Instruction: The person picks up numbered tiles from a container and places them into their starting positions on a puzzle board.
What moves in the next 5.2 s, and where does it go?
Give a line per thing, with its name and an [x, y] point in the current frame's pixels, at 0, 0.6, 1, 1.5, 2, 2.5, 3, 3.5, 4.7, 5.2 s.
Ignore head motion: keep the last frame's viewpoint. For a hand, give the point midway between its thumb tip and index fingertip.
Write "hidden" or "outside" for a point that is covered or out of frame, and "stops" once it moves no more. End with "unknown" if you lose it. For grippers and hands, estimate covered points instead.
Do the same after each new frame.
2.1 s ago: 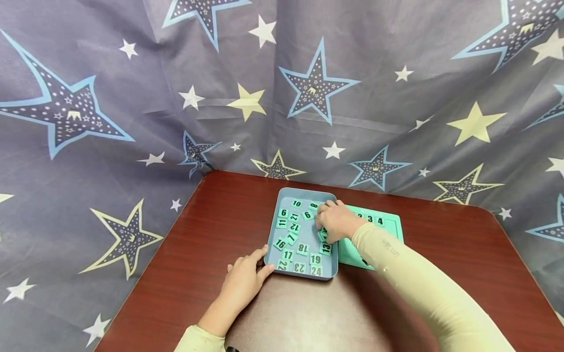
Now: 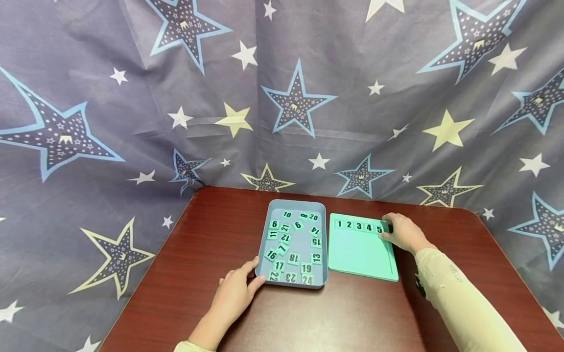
green number tile 6: [298, 225] [298, 225] [298, 225] [298, 225] [297, 225] [299, 226] [326, 218] [352, 230] [339, 230] [339, 231]
right hand: [373, 226] [366, 220] [340, 217] [295, 221] [288, 224] [290, 224] [318, 214] [344, 225] [331, 227] [333, 225]

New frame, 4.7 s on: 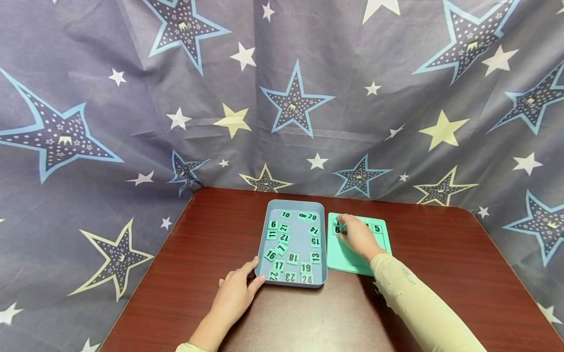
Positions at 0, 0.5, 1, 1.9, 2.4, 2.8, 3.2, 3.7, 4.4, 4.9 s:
green number tile 7: [281, 248] [281, 248] [281, 248] [281, 248] [281, 249] [282, 250] [288, 243] [343, 226] [350, 233] [349, 233]
left hand: [255, 266] [256, 266] [255, 265] [254, 266] [254, 264] [254, 252] [256, 251] [256, 254] stops
right hand: [330, 226] [332, 224] [297, 224] [277, 241] [275, 247] [277, 250] [283, 242] [337, 228] [347, 234] [344, 233]

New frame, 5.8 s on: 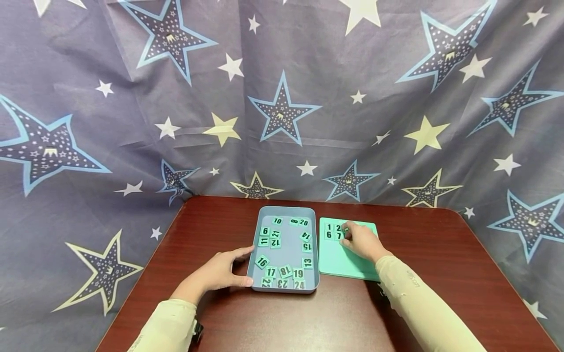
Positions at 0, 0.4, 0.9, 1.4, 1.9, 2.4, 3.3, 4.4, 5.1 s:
green number tile 8: [294, 221] [294, 221] [294, 221] [294, 221] [294, 221] [294, 224] [292, 229] [295, 227] [368, 233]
right hand: [334, 234] [332, 234] [332, 234] [334, 232] [290, 222] [281, 222] [288, 231] [288, 227] [361, 231]

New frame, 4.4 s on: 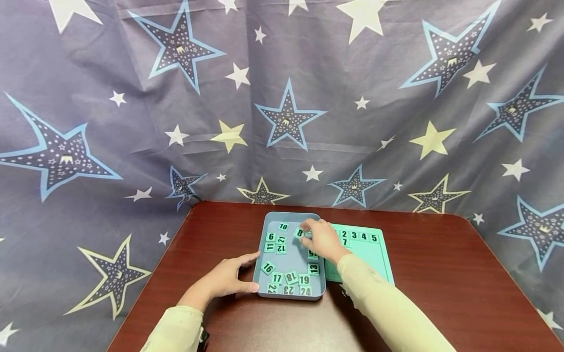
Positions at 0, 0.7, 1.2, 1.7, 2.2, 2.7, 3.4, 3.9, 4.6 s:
green number tile 8: [300, 233] [375, 239] [358, 246] [355, 242] stops
right hand: [294, 232] [367, 236] [353, 243] [350, 241] [348, 240] [349, 240] [339, 233] [269, 235] [281, 237]

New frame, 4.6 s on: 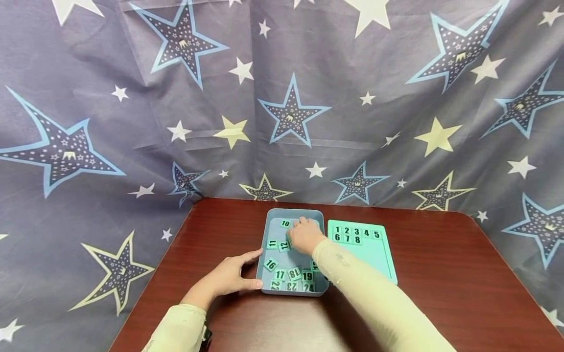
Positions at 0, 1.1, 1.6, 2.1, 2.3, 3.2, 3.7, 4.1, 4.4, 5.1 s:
green number tile 9: hidden [304, 246] [347, 226] [377, 242] [372, 243] [368, 240] stops
right hand: [284, 234] [294, 244] [336, 227] [367, 242] [363, 242] [363, 238] [364, 240] [364, 241] [364, 241] [358, 238]

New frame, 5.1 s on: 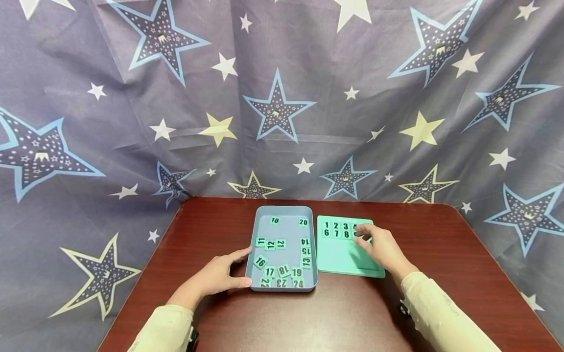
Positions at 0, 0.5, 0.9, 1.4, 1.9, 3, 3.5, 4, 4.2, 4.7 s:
green number tile 10: [275, 220] [275, 220] [275, 220] [275, 220] [275, 220] [275, 220] [275, 220] [271, 228] [271, 232] [332, 223]
right hand: [347, 233] [323, 240] [304, 251] [284, 258] [283, 257] [281, 260] [267, 224] [263, 226] [265, 231] [321, 220]

